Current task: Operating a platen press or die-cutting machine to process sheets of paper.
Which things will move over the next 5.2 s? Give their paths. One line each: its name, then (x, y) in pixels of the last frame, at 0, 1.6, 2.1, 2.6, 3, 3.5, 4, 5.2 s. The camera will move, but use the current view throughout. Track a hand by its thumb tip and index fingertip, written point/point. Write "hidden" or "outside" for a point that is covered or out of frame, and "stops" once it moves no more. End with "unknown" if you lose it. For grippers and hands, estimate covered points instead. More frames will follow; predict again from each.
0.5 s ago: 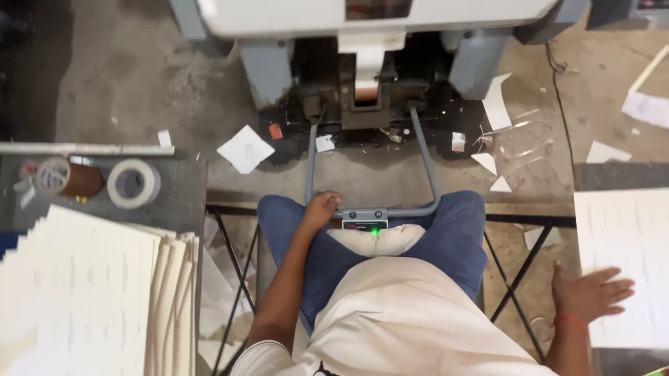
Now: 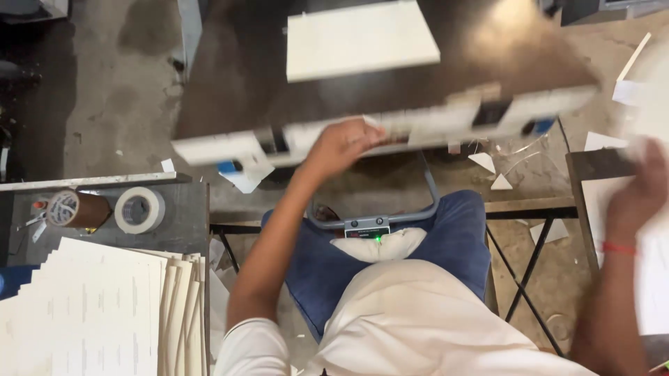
printed cream paper sheet: (652, 99) hidden hidden (309, 58) (322, 167) outside hidden (60, 318)
printed cream paper sheet: (632, 261) (632, 261) (632, 261) (492, 168) (359, 81) hidden hidden (366, 71)
printed cream paper sheet: hidden hidden hidden hidden (651, 269) (651, 269) (651, 269) (531, 108)
left hand: (370, 137)/(375, 135) (311, 209)/(309, 202) (324, 193)/(322, 192) (361, 135)/(364, 128) (300, 219)/(311, 201) outside (190, 284)/(189, 277) (365, 130)/(367, 123)
right hand: (595, 156)/(601, 134) (493, 147)/(492, 141) unknown

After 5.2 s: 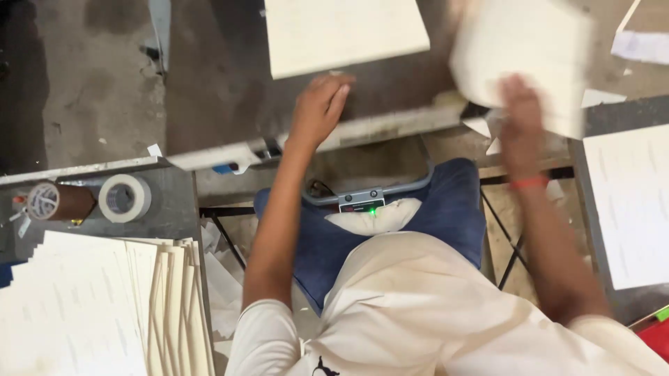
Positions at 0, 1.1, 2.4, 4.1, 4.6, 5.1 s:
printed cream paper sheet: (345, 33) outside (87, 320) hidden hidden hidden
printed cream paper sheet: (525, 57) hidden (77, 363) stops
printed cream paper sheet: (630, 204) hidden hidden hidden hidden (302, 45)
left hand: (350, 98)/(353, 91) (141, 362)/(131, 365) (372, 167)/(369, 170) (329, 195)/(329, 190) (119, 348)/outside (284, 153)/(257, 126)
right hand: (514, 113)/(507, 88) (319, 58)/(318, 56) unknown

